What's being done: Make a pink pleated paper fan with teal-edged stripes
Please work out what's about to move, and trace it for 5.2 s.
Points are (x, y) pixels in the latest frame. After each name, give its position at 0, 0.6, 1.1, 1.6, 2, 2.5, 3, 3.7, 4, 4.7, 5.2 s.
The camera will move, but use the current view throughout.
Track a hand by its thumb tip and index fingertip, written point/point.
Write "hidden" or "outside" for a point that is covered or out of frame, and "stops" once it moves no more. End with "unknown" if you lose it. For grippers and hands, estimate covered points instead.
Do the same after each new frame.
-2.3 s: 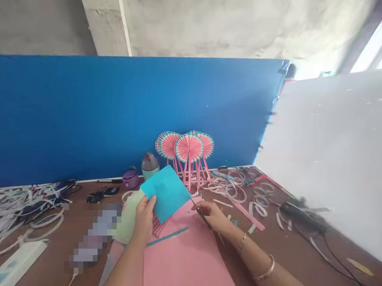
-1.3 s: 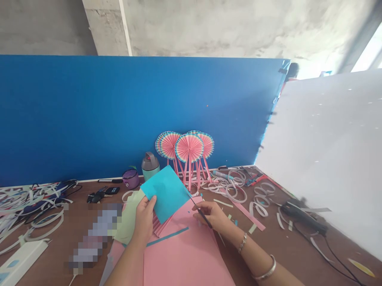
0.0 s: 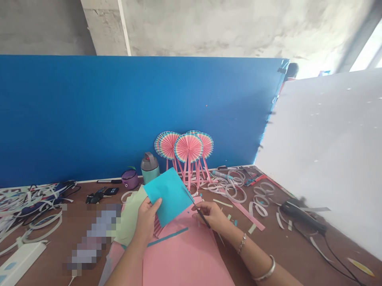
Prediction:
teal paper sheet: (168, 196) (169, 196) (173, 199) (173, 199) (174, 200) (174, 200) (175, 201) (177, 203) (177, 203) (179, 205) (181, 206)
black-handled scissors: (198, 209) (197, 208) (198, 208) (198, 207) (197, 205) (197, 205) (198, 204) (198, 203) (199, 203) (199, 201) (199, 199)
left hand: (163, 197)/(162, 190) (162, 197)/(161, 190) (166, 199)/(166, 192) (166, 199)/(165, 192) (168, 200)/(167, 193) (169, 200)/(167, 193) (169, 201)/(168, 195) (171, 202)/(171, 196) (172, 202)/(171, 196) (174, 204)/(174, 197) (174, 205)/(174, 197)
right hand: (192, 216)/(192, 213) (191, 216)/(193, 214) (191, 215)/(193, 214) (193, 214)/(194, 203) (194, 213)/(194, 200) (194, 213)/(194, 200) (196, 214)/(194, 200) (199, 214)/(195, 198) (200, 214)/(195, 199) (197, 211)/(196, 198) (197, 212)/(196, 195)

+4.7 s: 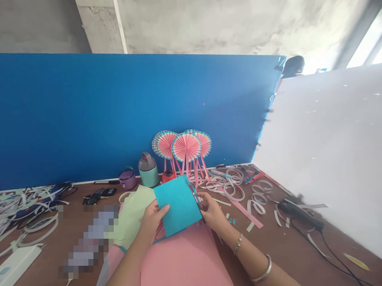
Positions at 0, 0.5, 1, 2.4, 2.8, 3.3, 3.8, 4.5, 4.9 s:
teal paper sheet: (177, 205) (179, 206) (176, 204) (183, 211) (183, 211) (183, 211) (175, 204) (196, 203) (210, 208)
black-handled scissors: (198, 200) (197, 198) (198, 199) (199, 196) (199, 197) (199, 196) (199, 204) (213, 198) (222, 197)
left hand: (172, 204)/(172, 197) (172, 205)/(173, 197) (170, 202)/(170, 197) (175, 208)/(176, 203) (176, 209)/(176, 203) (176, 208)/(176, 203) (169, 201)/(169, 198) (175, 204)/(174, 199) (194, 242)/(203, 236)
right hand: (196, 210)/(195, 197) (195, 211)/(195, 194) (195, 213)/(196, 190) (195, 206)/(198, 189) (195, 207)/(197, 189) (196, 207)/(197, 190) (192, 210)/(191, 200) (210, 204)/(207, 196) (229, 204)/(227, 195)

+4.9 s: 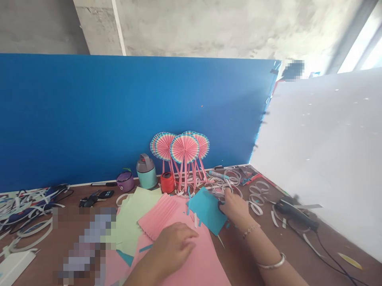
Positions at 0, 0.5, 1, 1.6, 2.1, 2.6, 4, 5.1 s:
black-handled scissors: (220, 199) (214, 208) (208, 204) (198, 198) stops
short teal paper strip: (189, 208) (189, 208) (189, 208) (193, 220) (195, 224) (199, 228) (188, 239) (183, 240)
left hand: (192, 244)/(201, 238) outside/(201, 267) outside/(194, 270) outside/(197, 266) outside/(198, 266) outside/(198, 266) (183, 253)/(185, 254) (183, 250)/(185, 258)
right hand: (226, 205)/(225, 196) (214, 203)/(208, 196) (197, 206)/(194, 209) (195, 208)/(196, 214) (201, 219)/(201, 221) (200, 220)/(201, 225) (185, 216)/(181, 217) (179, 230)/(178, 236)

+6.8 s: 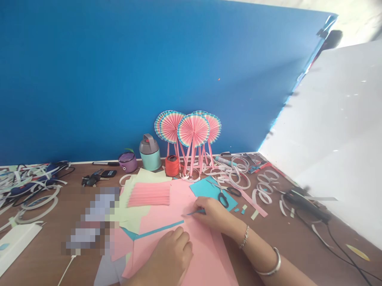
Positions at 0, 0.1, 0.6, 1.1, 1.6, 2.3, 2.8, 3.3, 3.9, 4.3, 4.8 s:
short teal paper strip: (194, 212) (194, 212) (195, 211) (194, 212) (194, 220) (194, 220) (194, 222) (205, 197) (198, 219) (195, 214) (199, 221)
right hand: (198, 214)/(192, 214) (199, 214)/(193, 215) (195, 212)/(194, 216) (200, 215)/(189, 214) (203, 218)/(196, 218) (204, 217)/(197, 217) (206, 216)/(199, 217) (212, 199)/(208, 197) (197, 205)/(206, 216) (194, 214)/(191, 218) (204, 218)/(202, 222)

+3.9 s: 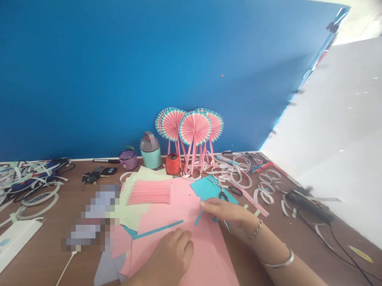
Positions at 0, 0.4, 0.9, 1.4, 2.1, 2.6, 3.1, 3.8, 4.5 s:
short teal paper strip: (199, 218) (195, 213) (199, 219) (188, 220) stops
right hand: (198, 203)/(207, 215) (194, 212)/(191, 216) (205, 217)/(202, 221) (192, 218)/(201, 219) (194, 217)/(201, 217) (193, 217)/(202, 217) (193, 217)/(202, 218) (194, 217)/(199, 218) (195, 219)/(199, 221)

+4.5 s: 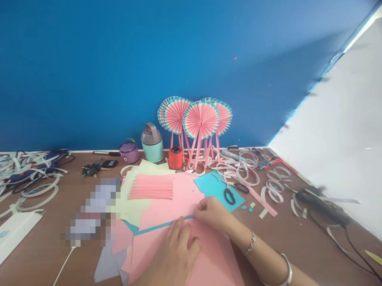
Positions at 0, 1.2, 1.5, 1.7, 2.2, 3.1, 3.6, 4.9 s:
short teal paper strip: (190, 216) (190, 216) (190, 217) (190, 217) (190, 216) (190, 216) (195, 214) (197, 213)
left hand: (190, 252)/(193, 244) (191, 253)/(193, 243) (191, 255)/(193, 243) (191, 255)/(193, 243) (188, 252)/(193, 245) (191, 251)/(194, 235) (191, 252)/(193, 234) (184, 246)/(193, 236)
right hand: (199, 216)/(203, 218) (197, 215)/(205, 215) (197, 215)/(205, 215) (198, 214)/(205, 215) (198, 215)/(203, 216) (198, 216)/(201, 219) (204, 208)/(205, 211) (210, 210)/(210, 214)

